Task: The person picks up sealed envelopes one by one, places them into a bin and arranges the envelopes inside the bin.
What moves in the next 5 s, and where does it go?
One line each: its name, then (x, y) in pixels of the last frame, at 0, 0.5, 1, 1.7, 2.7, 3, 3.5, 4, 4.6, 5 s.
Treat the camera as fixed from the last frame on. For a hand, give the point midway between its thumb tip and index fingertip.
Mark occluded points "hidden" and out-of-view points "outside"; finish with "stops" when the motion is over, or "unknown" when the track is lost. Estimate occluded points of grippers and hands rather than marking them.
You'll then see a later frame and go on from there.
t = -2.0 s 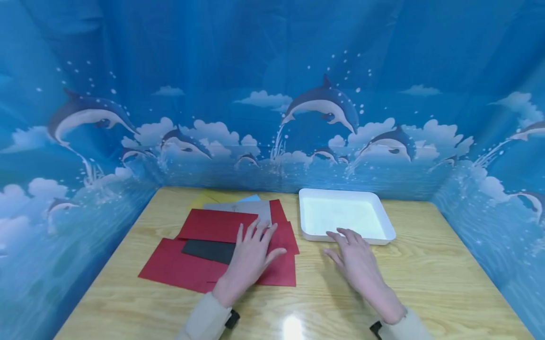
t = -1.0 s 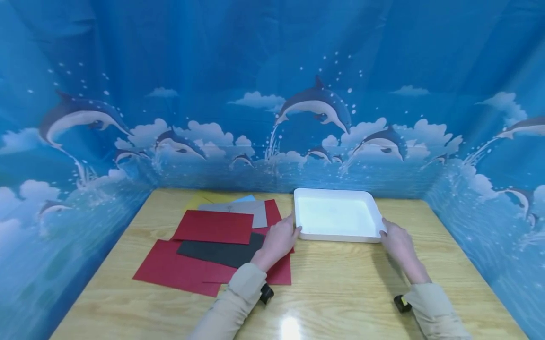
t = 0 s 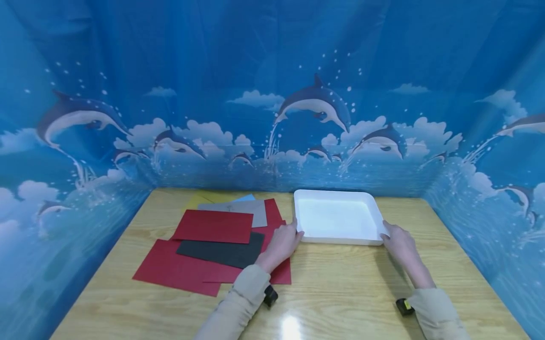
white plastic tray: (338, 216) (339, 223) (340, 229) (342, 237) (343, 247) stops
left hand: (299, 226) (299, 235) (298, 241) (298, 250) (298, 263) stops
right hand: (384, 229) (386, 235) (388, 242) (392, 253) (395, 264) (396, 266) (396, 267) (396, 267) (375, 277) (375, 279)

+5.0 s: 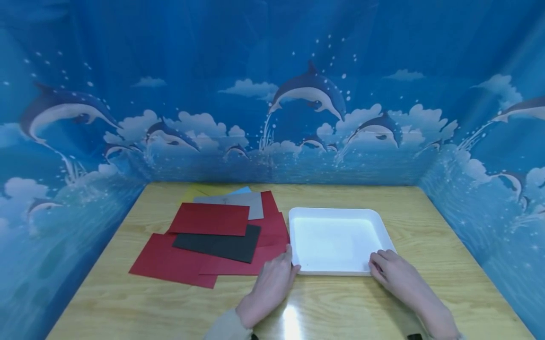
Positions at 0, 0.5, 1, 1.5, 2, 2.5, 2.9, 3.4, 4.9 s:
red envelope: (209, 219) (209, 219) (209, 219) (214, 220) (216, 224) (220, 221) (246, 208) (317, 217) (337, 251)
left hand: (294, 257) (271, 239) (210, 217) (202, 213) (202, 217) (198, 207) (223, 194) (290, 202) (307, 223)

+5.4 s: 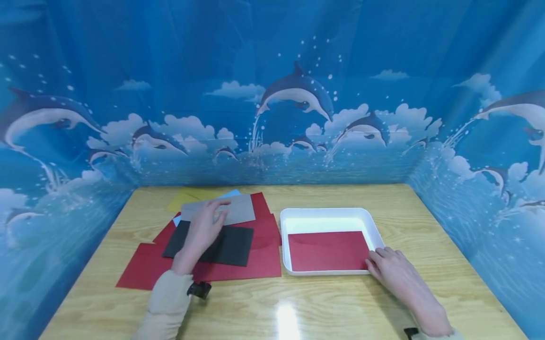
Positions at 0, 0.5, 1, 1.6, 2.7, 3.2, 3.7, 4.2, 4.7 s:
black envelope with gold emblem: (216, 245) (208, 244) (209, 244) (209, 245) (230, 225) (267, 221) (305, 221) (329, 221) (329, 248)
left hand: (228, 207) (184, 221) (198, 229) (199, 240) (211, 208) (250, 202) (288, 202) (308, 205) (317, 229)

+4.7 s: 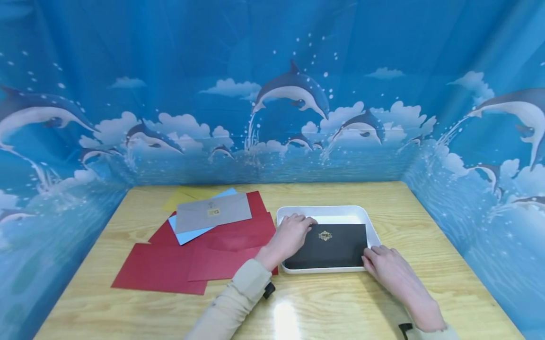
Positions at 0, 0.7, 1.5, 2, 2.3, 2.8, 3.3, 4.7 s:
red envelope: (230, 260) (230, 260) (230, 260) (230, 260) (234, 259) (237, 261) (237, 255) (247, 230)
left hand: (314, 227) (299, 225) (249, 216) (232, 234) (228, 244) (229, 250) (228, 243) (242, 211)

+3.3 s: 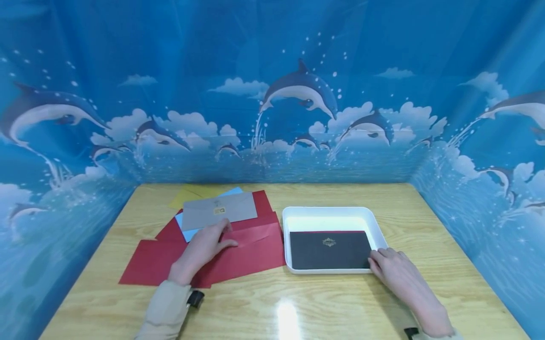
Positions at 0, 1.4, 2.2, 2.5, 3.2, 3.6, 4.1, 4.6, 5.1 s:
red envelope: (243, 253) (254, 229) (325, 212) (333, 235) (330, 250) stops
left hand: (234, 241) (248, 209) (307, 207) (321, 222) (316, 227) (296, 216) (252, 206) (231, 223) (231, 231)

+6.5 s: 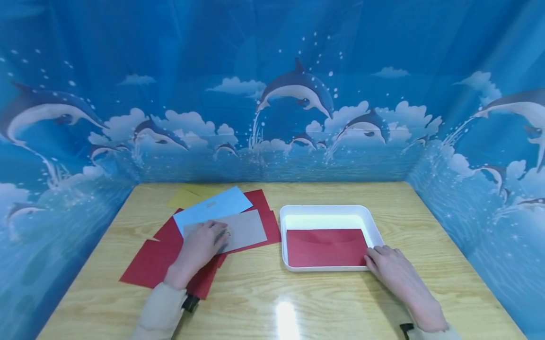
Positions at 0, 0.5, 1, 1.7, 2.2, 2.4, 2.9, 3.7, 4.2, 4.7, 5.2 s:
gray envelope with gold stamp: (226, 234) (225, 236) (224, 241) (227, 233) (232, 227) (238, 224) (274, 222) (331, 221) (328, 241) (328, 247) (327, 248)
left hand: (226, 234) (211, 232) (209, 237) (214, 224) (218, 216) (224, 212) (260, 208) (310, 209) (315, 224) (313, 228) (296, 226)

